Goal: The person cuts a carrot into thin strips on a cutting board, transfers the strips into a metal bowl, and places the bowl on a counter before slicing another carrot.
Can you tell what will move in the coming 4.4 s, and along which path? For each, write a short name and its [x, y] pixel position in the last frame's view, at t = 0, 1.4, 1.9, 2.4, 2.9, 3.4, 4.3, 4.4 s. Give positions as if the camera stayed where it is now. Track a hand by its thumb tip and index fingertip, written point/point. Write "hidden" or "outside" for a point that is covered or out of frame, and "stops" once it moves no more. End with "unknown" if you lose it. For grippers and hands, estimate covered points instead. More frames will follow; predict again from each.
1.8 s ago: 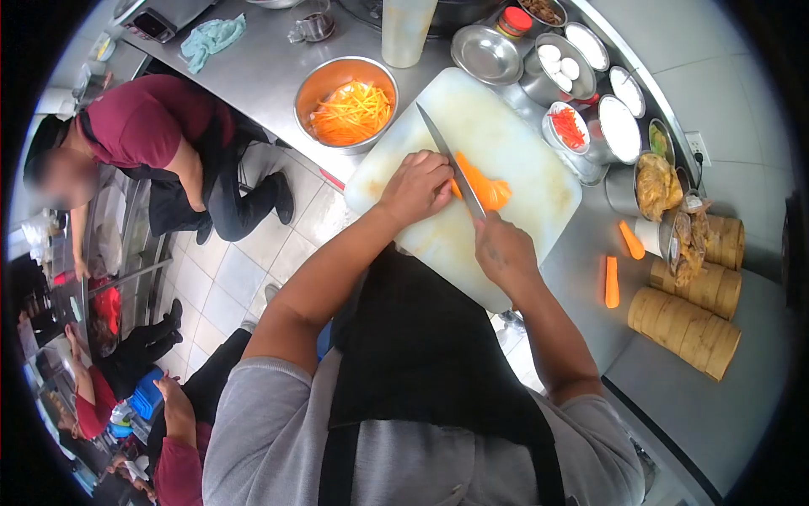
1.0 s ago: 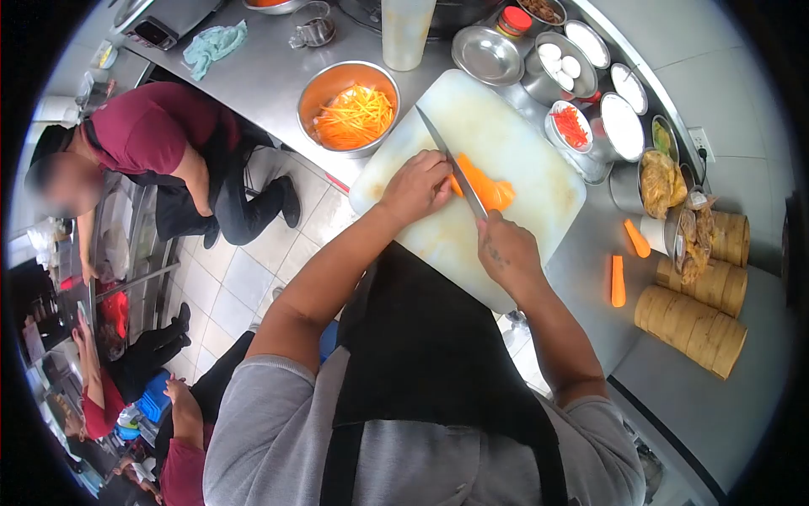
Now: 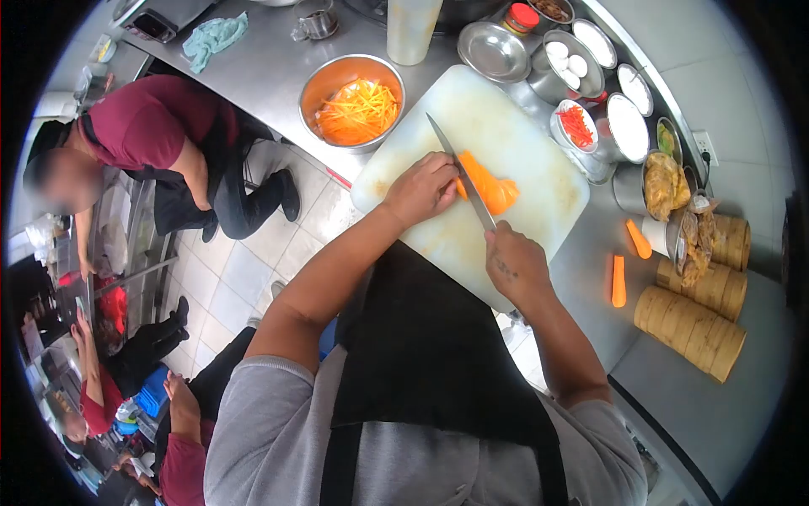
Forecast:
chef's knife with yellow handle: [482, 210] [471, 195] [462, 179] [461, 183] [466, 183] stops
right hand: [490, 230]/[499, 239] [481, 215]/[492, 223] [468, 201]/[479, 210] [466, 207]/[477, 214] [475, 205]/[488, 214] [476, 211]/[489, 219] [474, 203]/[487, 211] [473, 204]/[487, 211]

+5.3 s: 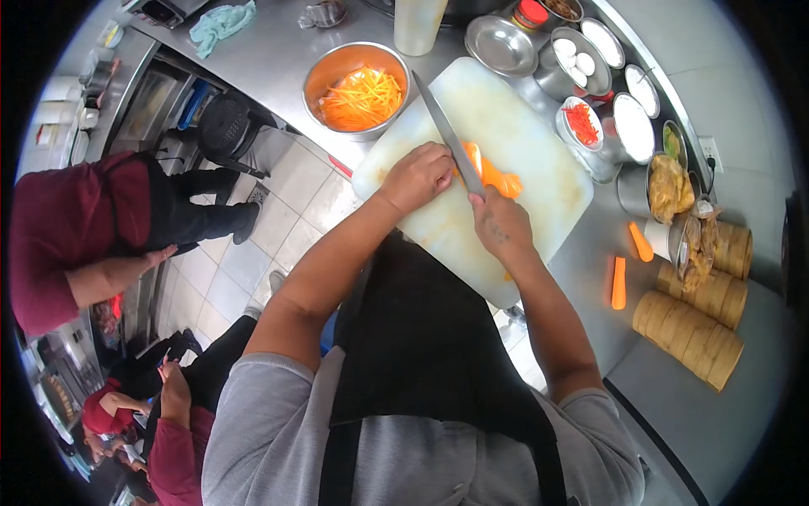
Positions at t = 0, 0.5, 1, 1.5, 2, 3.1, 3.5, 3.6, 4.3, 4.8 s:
chef's knife with yellow handle: [469, 173] [471, 182] [471, 178] [472, 177] [473, 180] [464, 183] [536, 185] [547, 187] [555, 186] [555, 186]
left hand: [449, 169]/[450, 164] [445, 167]/[450, 162] [445, 168]/[448, 165] [443, 167]/[443, 163] [442, 166]/[440, 165] [444, 165]/[448, 161] [463, 180]/[467, 143] [476, 194]/[482, 136] [480, 204]/[489, 149] [476, 192]/[495, 161]
right hand: [473, 194]/[486, 202] [475, 197]/[488, 205] [473, 197]/[486, 204] [477, 193]/[490, 202] [474, 196]/[486, 203] [467, 197]/[478, 205] [534, 205]/[553, 203] [543, 208]/[564, 203] [487, 218]/[493, 219] [488, 199]/[495, 202]

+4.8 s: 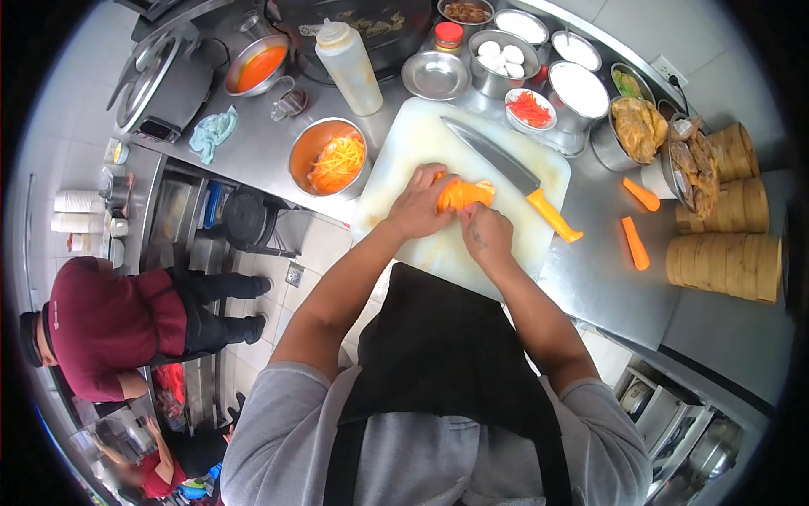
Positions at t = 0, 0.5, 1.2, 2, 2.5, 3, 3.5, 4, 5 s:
sliced carrot: [464, 194] [452, 197] [469, 199] [472, 203] [460, 202] [458, 202] [450, 204] [450, 199] [444, 199]
left hand: [451, 208]/[457, 175] [464, 217]/[453, 166] [473, 221]/[467, 172] [472, 220]/[473, 183] [460, 227]/[464, 172] [461, 225]/[457, 172] [460, 220]/[455, 173] [446, 214]/[449, 181] [409, 191]/[414, 175]
right hand: [464, 210]/[472, 211] [465, 188]/[462, 180] [500, 195]/[482, 173] [490, 212]/[480, 184] [478, 214]/[473, 187] [471, 217]/[465, 199] [464, 211]/[457, 191] [462, 214]/[459, 196] [472, 210]/[472, 191]

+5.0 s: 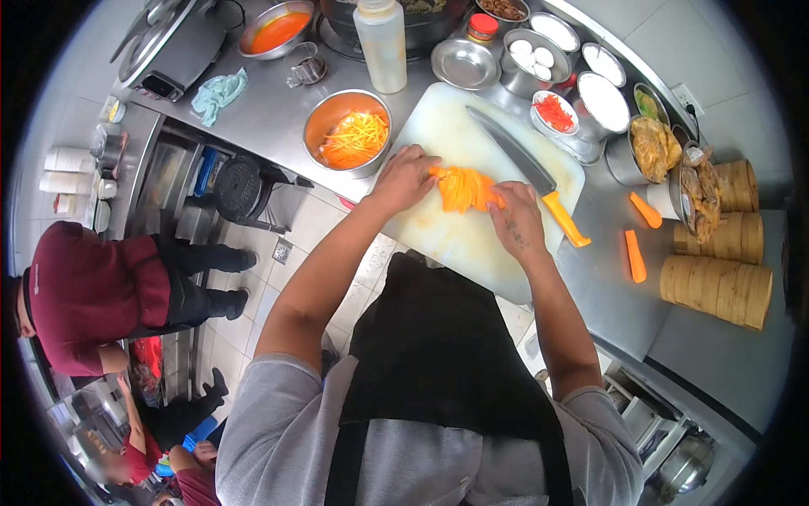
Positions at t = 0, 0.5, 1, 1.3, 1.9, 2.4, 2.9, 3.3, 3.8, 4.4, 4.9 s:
sliced carrot: [465, 188] [462, 189] [454, 189] [452, 187] [461, 184] [461, 185] [487, 197] stops
left hand: [429, 176]/[436, 160] [443, 171]/[443, 170] [440, 198]/[443, 173] [442, 198]/[445, 175] [442, 197]/[441, 181] [436, 193]/[443, 177] [477, 217]/[488, 172] [487, 220]/[492, 176] [488, 214]/[498, 177] [490, 218]/[500, 187] [491, 215]/[502, 189]
right hand: [494, 203]/[495, 185] [477, 200]/[480, 185] [459, 180]/[463, 174] [452, 185]/[458, 178] [449, 190]/[454, 183] [450, 194]/[454, 189] [516, 209]/[509, 182] [511, 214]/[511, 190] [510, 214]/[508, 190] [505, 216]/[507, 195] [502, 216]/[508, 195]

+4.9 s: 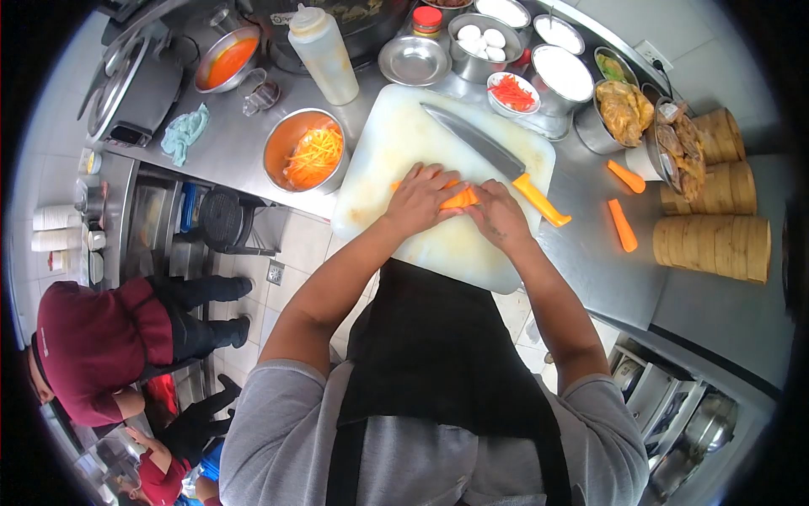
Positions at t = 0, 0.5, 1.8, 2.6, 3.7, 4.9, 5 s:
chef's knife with yellow handle: [506, 162] [504, 173] [481, 200] [481, 202] [471, 193] [475, 209] [467, 193]
left hand: [459, 209]/[466, 181] [460, 207]/[465, 179] [459, 202]/[467, 192] [460, 199]/[463, 193] [455, 196]/[458, 190] stops
right hand: [472, 209]/[474, 186] [518, 198]/[521, 174] [487, 223]/[493, 225] [485, 223]/[493, 225] [478, 219]/[486, 221] [473, 227]/[482, 226] [469, 216]/[479, 216]

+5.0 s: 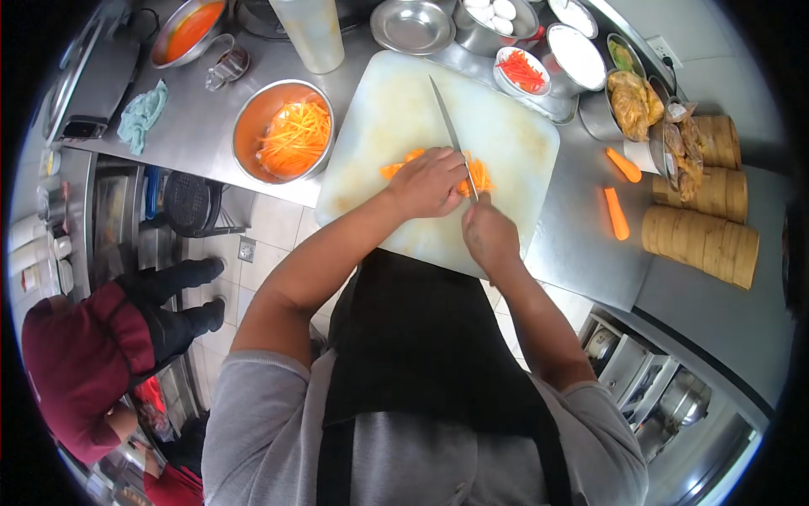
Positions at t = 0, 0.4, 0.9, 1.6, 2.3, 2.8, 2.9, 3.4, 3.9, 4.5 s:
chef's knife with yellow handle: [468, 177] [465, 170] [473, 192] [466, 178] [465, 177] [464, 175] [461, 177] [473, 183] [489, 185] [515, 188]
left hand: [454, 184]/[457, 178] [452, 183]/[455, 177] [452, 182]/[453, 175] [391, 166]/[390, 154] [385, 168]/[381, 167] [396, 175]/[393, 172] [395, 177]/[393, 172] [396, 182]/[393, 175] [400, 192]/[385, 171] [414, 191]/[410, 166]
right hand: [474, 207]/[483, 207] [471, 200]/[479, 202] [474, 214]/[483, 217] [468, 200]/[473, 200] [468, 199]/[470, 197] [466, 193]/[468, 194] [466, 196]/[469, 198] [475, 198]/[480, 199] [498, 208]/[509, 200] [520, 212]/[529, 205]

